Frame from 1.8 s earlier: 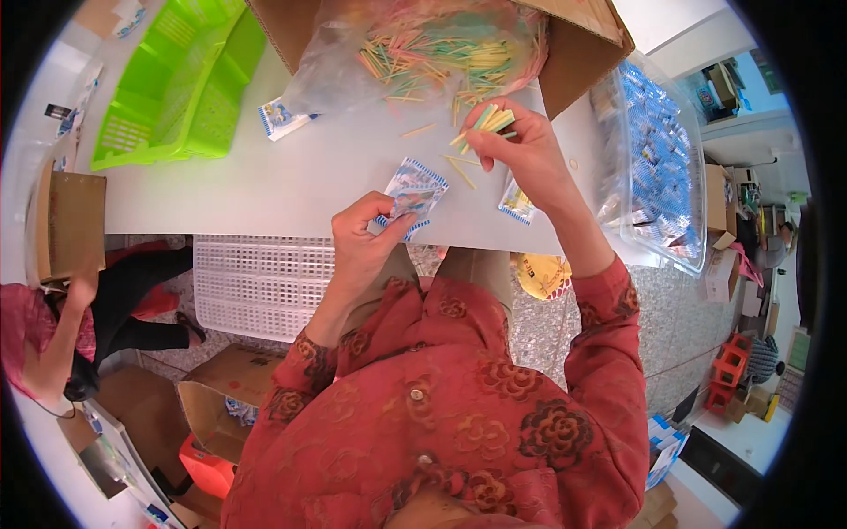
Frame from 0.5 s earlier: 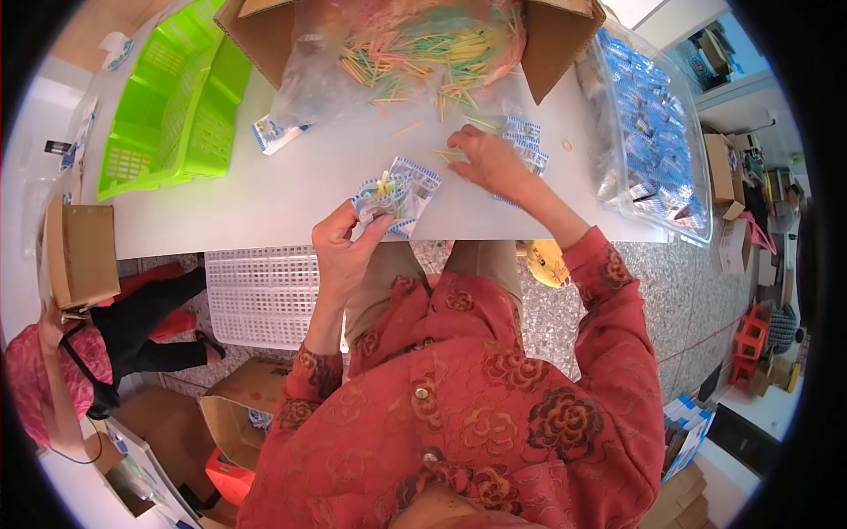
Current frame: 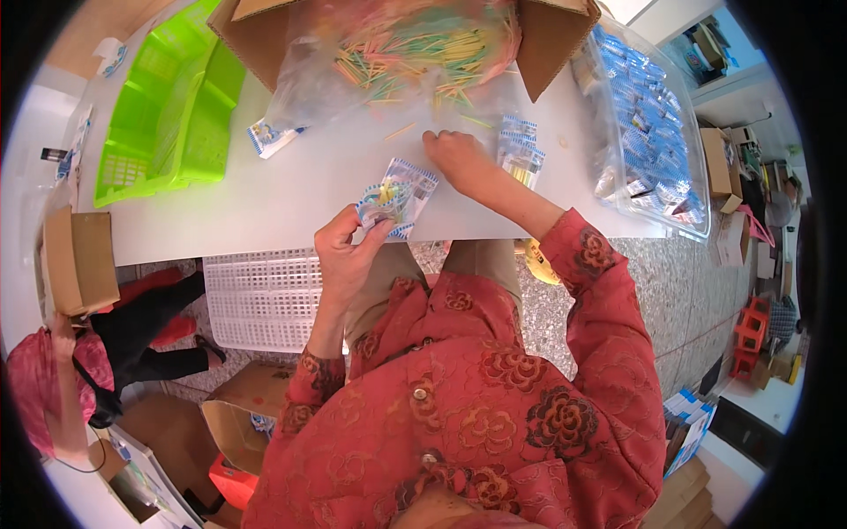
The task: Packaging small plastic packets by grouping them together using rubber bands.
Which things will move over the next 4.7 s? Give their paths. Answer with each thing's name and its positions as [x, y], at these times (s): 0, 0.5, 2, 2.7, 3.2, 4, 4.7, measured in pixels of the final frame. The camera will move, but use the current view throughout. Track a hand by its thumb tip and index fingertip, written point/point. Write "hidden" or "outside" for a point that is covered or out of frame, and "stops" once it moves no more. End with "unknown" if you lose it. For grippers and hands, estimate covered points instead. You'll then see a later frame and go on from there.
blue-and-white plastic packet: [384, 206] [399, 208] [364, 216] [370, 212] [387, 198] [405, 201] [402, 193]
pair of yellow and orange sticks: hidden hidden hidden hidden [435, 128] [417, 192] hidden
left hand: [385, 222]/[383, 212] [400, 222]/[397, 218] [367, 231]/[363, 218] [373, 228]/[371, 216] [382, 220]/[380, 207] [402, 215]/[399, 206] [388, 204]/[401, 195]
right hand: [446, 160]/[440, 152] [441, 152]/[428, 134] [401, 110]/[399, 107] [398, 105]/[392, 101] [422, 148]/[427, 152] [426, 180]/[416, 167] [424, 191]/[410, 170]

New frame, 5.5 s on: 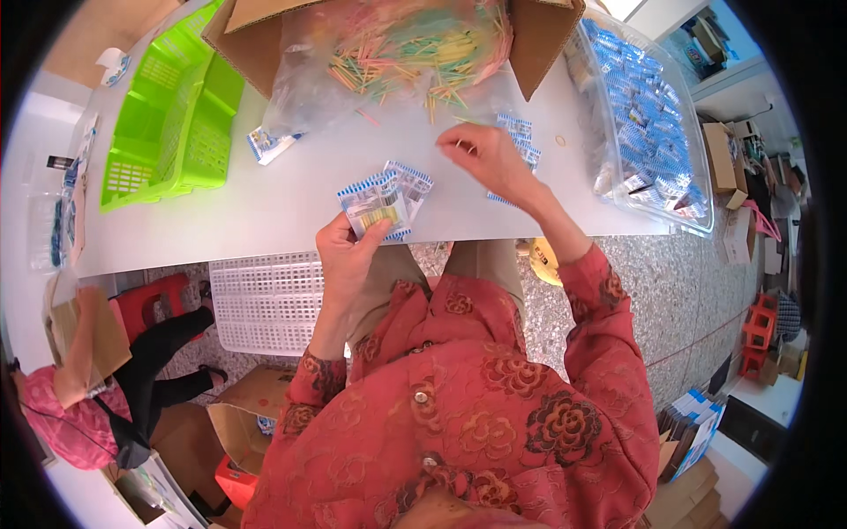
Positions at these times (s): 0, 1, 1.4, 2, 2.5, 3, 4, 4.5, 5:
blue-and-white plastic packet: [375, 208] [370, 211] [386, 208] [399, 211] [399, 207] [400, 198] stops
pair of green and yellow sticks: hidden hidden [455, 78] [427, 170] [420, 184] hidden hidden hidden hidden
left hand: [384, 222]/[380, 206] [384, 226]/[380, 210] [395, 219]/[389, 205] [408, 223]/[399, 211] [410, 219]/[404, 205] stops
right hand: [446, 152]/[441, 144] [446, 92]/[439, 87] [451, 81]/[449, 78] [427, 167]/[422, 159] [436, 176]/[428, 169] [416, 166]/[406, 162] [419, 169]/[410, 164] [429, 161]/[424, 155] [413, 161]/[412, 156]

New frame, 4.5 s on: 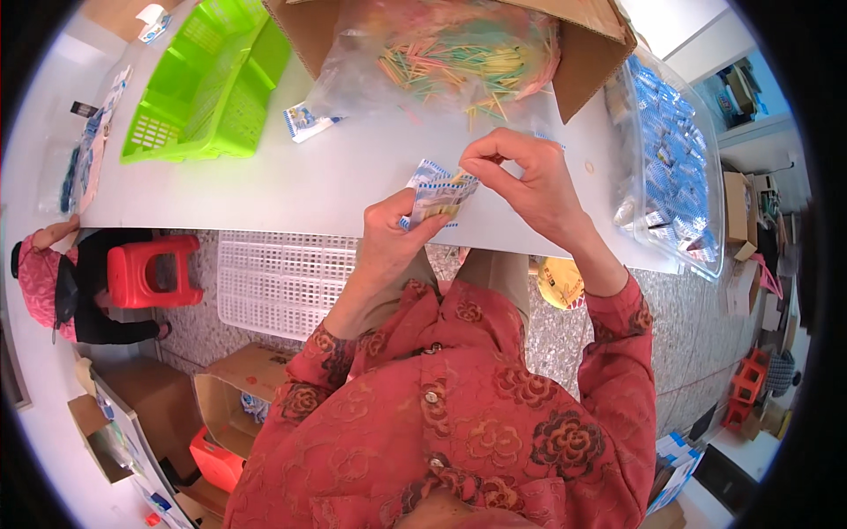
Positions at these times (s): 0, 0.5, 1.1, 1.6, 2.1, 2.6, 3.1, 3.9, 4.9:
blue-and-white plastic packet: [439, 194] [444, 197] [445, 207] [461, 201] [543, 209] [544, 192] stops
left hand: [441, 219]/[440, 202] [440, 225]/[435, 208] [443, 223]/[441, 204] [452, 224]/[451, 204] [426, 216]/[425, 196] [413, 208]/[400, 183] [415, 208]/[400, 183] [401, 193]/[397, 189] [407, 193]/[405, 192]
right hand: [471, 166]/[467, 159] [457, 164]/[457, 158] [456, 183]/[453, 174] [475, 203]/[470, 168] [530, 208]/[538, 190] [546, 194]/[560, 171] [459, 195]/[469, 190] [453, 182]/[456, 170] [447, 176]/[445, 172]

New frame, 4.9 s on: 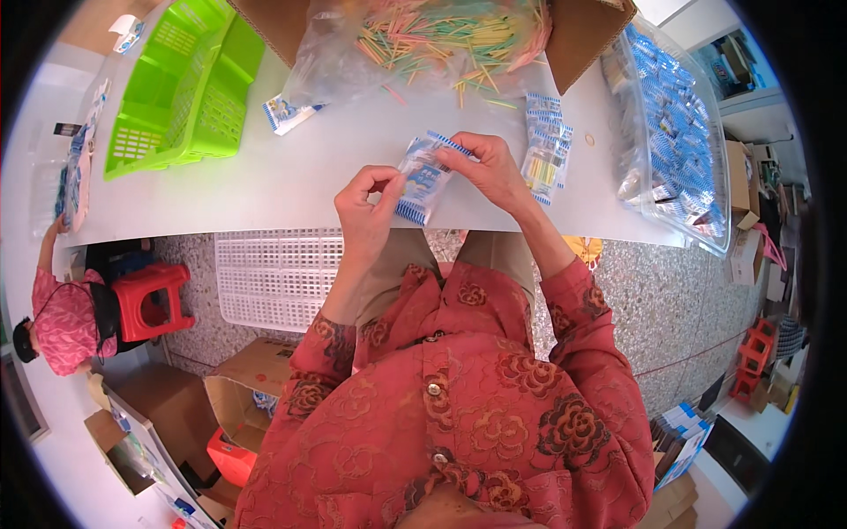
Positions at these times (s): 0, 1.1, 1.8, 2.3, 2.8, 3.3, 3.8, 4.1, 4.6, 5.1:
blue-and-white plastic packet: [425, 176] [430, 191] [445, 223] [447, 222] [439, 218] [449, 219] [430, 215] [442, 208] [432, 204] [360, 164]
left hand: [398, 178]/[396, 176] [425, 210]/[419, 211] [439, 223]/[431, 226] [445, 225]/[437, 227] [444, 229]/[438, 224] [436, 227]/[435, 218] [425, 219]/[426, 209] [434, 217]/[431, 212] [432, 213]/[428, 208] [360, 178]/[359, 173]
right hand: [439, 157]/[437, 153] [456, 190]/[450, 164] [460, 213]/[456, 199] [457, 219]/[459, 205] [442, 227]/[446, 215] [449, 235]/[449, 218] [442, 225]/[435, 210] [449, 215]/[446, 200] [439, 216]/[435, 203] [404, 85]/[400, 67]

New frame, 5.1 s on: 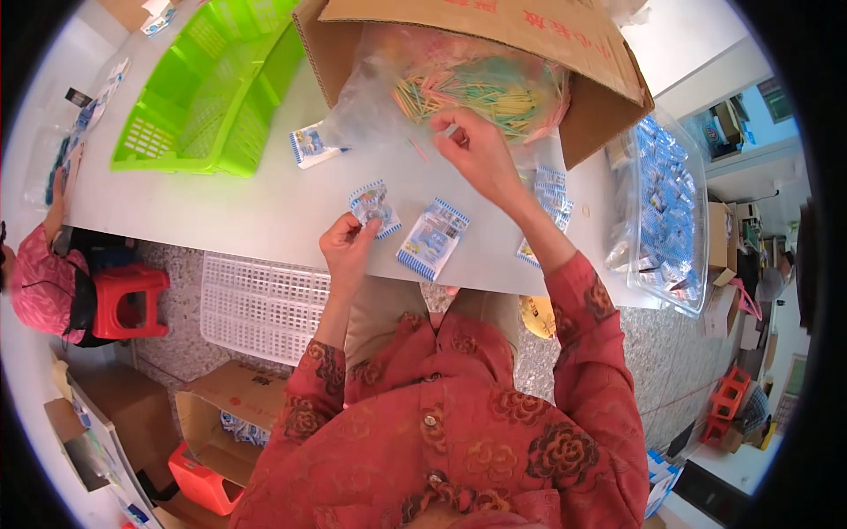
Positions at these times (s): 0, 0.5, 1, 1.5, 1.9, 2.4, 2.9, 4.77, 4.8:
blue-and-white plastic packet: [375, 210] [395, 223] [394, 222] [388, 217] [381, 217] [413, 226] [436, 246] [400, 248] [399, 246]
bunch of orange sticks: hidden hidden hidden [431, 102] [460, 118] [498, 185] [487, 218] [404, 234] [402, 233]
left hand: [373, 224]/[373, 218] [391, 233]/[385, 234] [391, 232]/[386, 235] [388, 227]/[382, 229] [378, 226]/[374, 228] [403, 237]/[395, 232] [432, 249]/[427, 249] [388, 259]/[388, 253] [388, 259]/[388, 253]
right hand: [436, 144]/[435, 125] [406, 107]/[412, 99] [408, 97]/[413, 93] [422, 109]/[423, 101] [451, 134]/[457, 131] [481, 192]/[479, 188] [475, 228]/[472, 222] [450, 93]/[447, 90] [450, 92]/[447, 90]

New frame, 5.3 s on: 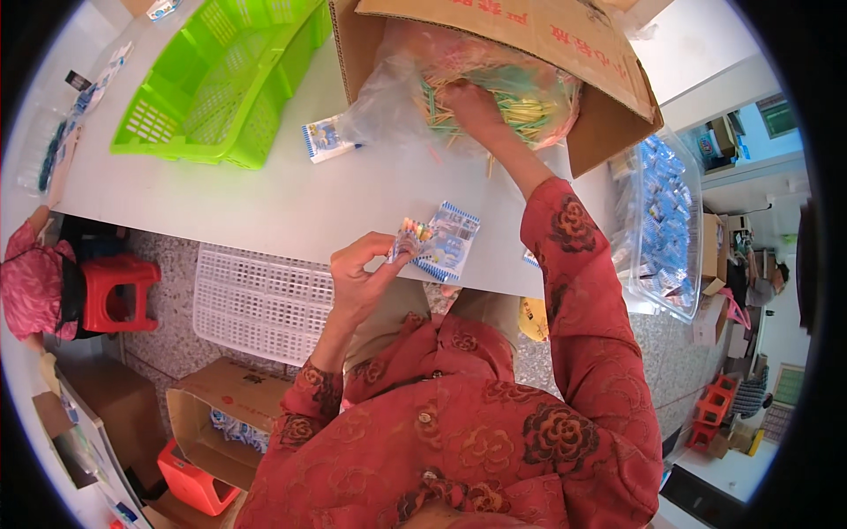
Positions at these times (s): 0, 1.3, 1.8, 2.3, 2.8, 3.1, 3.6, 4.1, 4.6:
blue-and-white plastic packet: [409, 242] [449, 240] [449, 244] [449, 245] [452, 253] [457, 248] [463, 239] [462, 225] [469, 239]
bunch of pink sticks: hidden [531, 222] [516, 231] [518, 236] [497, 240] [471, 237] hidden hidden hidden
left hand: [402, 256]/[399, 252] [437, 254]/[435, 252] [438, 256]/[435, 253] [436, 259]/[431, 255] [442, 261]/[438, 257] [446, 260]/[447, 255] [454, 257]/[455, 250] [445, 240]/[444, 222] [461, 252]/[458, 232]
right hand: [453, 99]/[448, 95] [518, 233]/[514, 226] [504, 243]/[507, 234] [506, 248]/[508, 240] [489, 254]/[484, 244] [490, 240]/[475, 220] [493, 217]/[466, 187] [483, 240]/[477, 235] [476, 259]/[472, 239]

